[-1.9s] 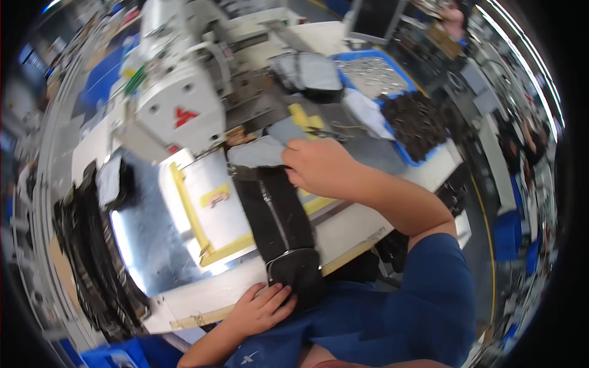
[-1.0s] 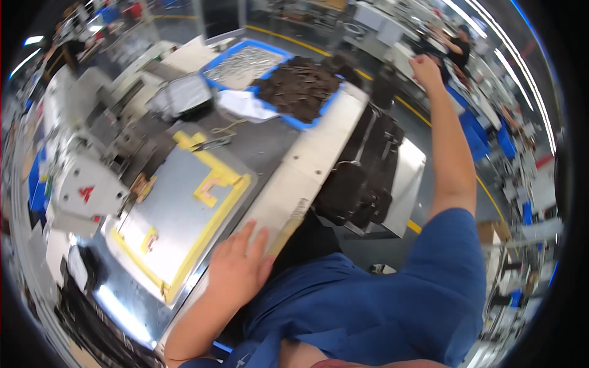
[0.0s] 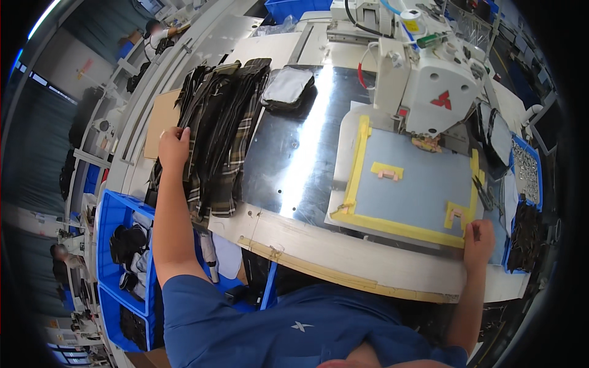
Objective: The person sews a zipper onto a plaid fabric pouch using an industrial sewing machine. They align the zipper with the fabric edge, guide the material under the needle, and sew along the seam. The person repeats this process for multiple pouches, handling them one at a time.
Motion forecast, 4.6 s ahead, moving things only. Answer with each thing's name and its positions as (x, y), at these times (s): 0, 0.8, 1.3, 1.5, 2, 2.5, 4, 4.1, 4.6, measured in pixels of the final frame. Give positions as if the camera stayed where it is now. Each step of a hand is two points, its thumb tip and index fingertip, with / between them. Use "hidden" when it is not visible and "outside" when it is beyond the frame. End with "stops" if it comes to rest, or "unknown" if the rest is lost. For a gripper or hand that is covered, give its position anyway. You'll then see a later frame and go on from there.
black zipper panel with plaid fabric strip: (189, 124) (175, 113) (381, 116) (482, 183) (424, 217) (419, 194) (421, 203) stops
left hand: (187, 129)/(179, 131) (164, 107)/(163, 112) (355, 121)/(350, 120) (410, 227)/(420, 223) (376, 220)/(394, 217) (418, 178)/(423, 165) (396, 217)/(413, 219) (394, 220)/(411, 220) (398, 223)/(408, 221)
right hand: (472, 226)/(474, 228) (470, 226)/(473, 228) (426, 226)/(381, 254) (445, 202)/(381, 242) (420, 231)/(419, 194) (434, 172)/(432, 147) (423, 207)/(424, 171) (421, 210)/(422, 173) (416, 203)/(416, 179)

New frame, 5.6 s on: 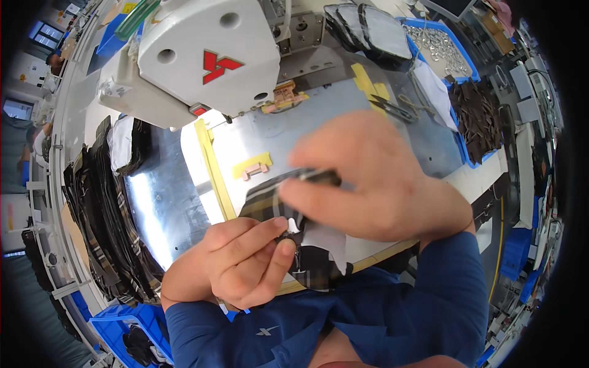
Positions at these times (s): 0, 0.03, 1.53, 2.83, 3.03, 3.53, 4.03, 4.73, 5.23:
black zipper panel with plaid fabric strip: (299, 232) (299, 235) (278, 228) (284, 227) (288, 226) (284, 237) (290, 235) (288, 204) (317, 184)
left hand: (279, 238)/(286, 244) (280, 239)/(288, 246) (258, 292)/(233, 249) (289, 278)/(285, 234) (301, 279)/(291, 234) (278, 231)/(290, 219) (292, 209)/(297, 199) (270, 142)/(272, 143) (297, 162)/(292, 145)
right hand: (314, 204)/(306, 194) (312, 206)/(303, 198) (314, 241)/(308, 230) (319, 242)/(310, 229) (316, 240)/(307, 228) (306, 237)/(296, 227) (311, 219)/(316, 208) (282, 148)/(291, 152) (308, 119)/(322, 126)

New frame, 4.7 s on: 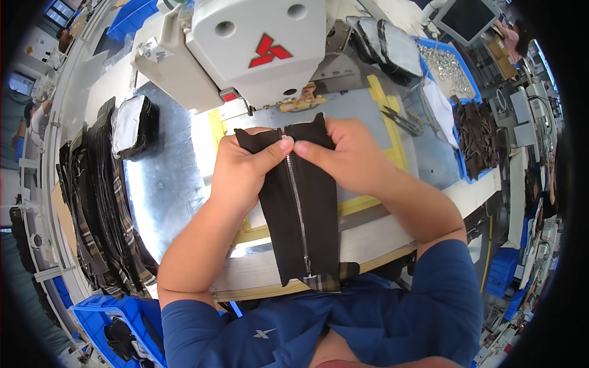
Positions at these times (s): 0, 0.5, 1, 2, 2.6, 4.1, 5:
black zipper panel with plaid fabric strip: (299, 202) (326, 186) stops
left hand: (289, 139)/(289, 141) (311, 162)/(305, 145) (316, 183)/(303, 125) (321, 190)/(306, 126) (312, 190)/(302, 126) (322, 184)/(311, 147) (320, 178)/(307, 137)
right hand: (298, 146)/(305, 151) (322, 122)/(334, 130) (315, 119)/(325, 120) (313, 166)/(313, 130) (315, 161)/(316, 132) (323, 118)/(323, 112) (321, 136)/(313, 124)

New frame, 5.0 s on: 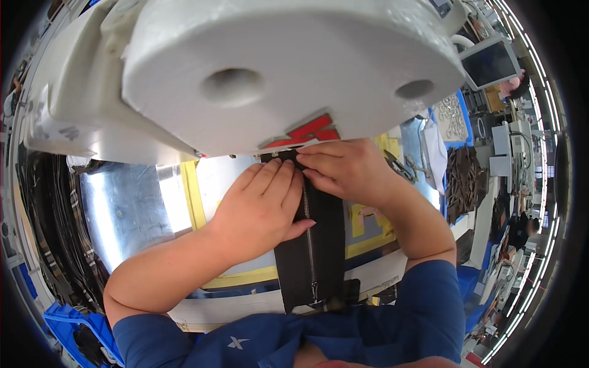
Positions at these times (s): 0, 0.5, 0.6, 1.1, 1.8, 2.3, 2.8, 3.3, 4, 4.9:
black zipper panel with plaid fabric strip: (309, 235) (309, 234) (307, 235) (290, 236) (289, 238) (289, 240) (296, 235) (305, 225) (307, 235) (308, 235)
left hand: (303, 222)/(295, 176) (295, 220)/(290, 168) (295, 220)/(289, 169) (286, 214)/(271, 164) (288, 221)/(270, 162) (288, 223)/(270, 165) (282, 221)/(275, 161) (289, 205)/(289, 165) (296, 220)/(297, 177) (298, 224)/(297, 168)
right hand: (311, 174)/(305, 160) (314, 181)/(309, 167) (316, 182)/(309, 167) (295, 177)/(287, 158) (294, 178)/(285, 156) (296, 184)/(287, 164) (297, 185)/(291, 168) (438, 102)/(438, 97) (334, 161)/(328, 152) (305, 150)/(306, 144)

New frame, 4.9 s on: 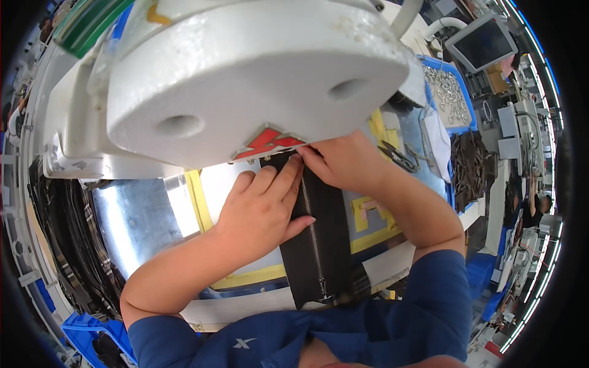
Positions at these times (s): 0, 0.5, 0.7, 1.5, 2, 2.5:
black zipper panel with plaid fabric strip: (313, 232) (313, 232) (314, 232) (306, 235) (295, 230) (296, 232)
left hand: (303, 222)/(298, 168) (303, 221)/(295, 166) (302, 217)/(296, 162) (297, 205)/(282, 158) (292, 197)/(275, 162) (292, 202)/(274, 156)
right hand: (304, 150)/(305, 144) (320, 173)/(306, 154) (318, 171)/(305, 154) (307, 161)/(298, 150) (301, 164)/(294, 156) (295, 171)/(292, 154)

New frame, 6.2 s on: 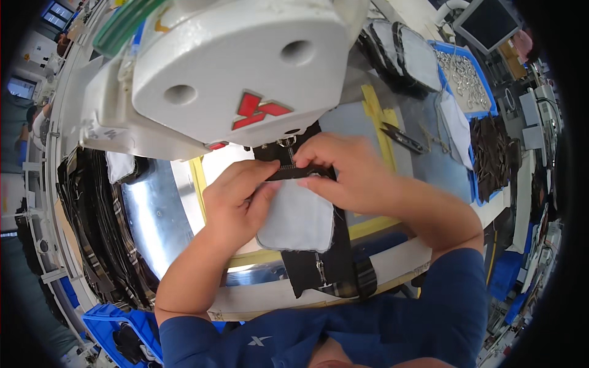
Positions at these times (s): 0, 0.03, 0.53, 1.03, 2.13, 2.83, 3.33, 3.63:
grey-lined rounded pouch end panel: (296, 212) (296, 210) (298, 215) (299, 218) (297, 220) (291, 184) (281, 181) (282, 182)
left hand: (276, 186)/(274, 165) (271, 183)/(271, 165) (274, 192)/(273, 176) (275, 191)/(274, 180) (276, 187)/(273, 180) (260, 139)/(255, 130) (255, 137)/(247, 122) (258, 139)/(249, 123)
right hand: (306, 183)/(303, 167) (305, 180)/(304, 165) (308, 185)/(299, 177) (299, 189)/(297, 179) (298, 178)/(299, 174) (294, 129)/(306, 127) (291, 128)/(302, 127) (306, 129)/(299, 126)

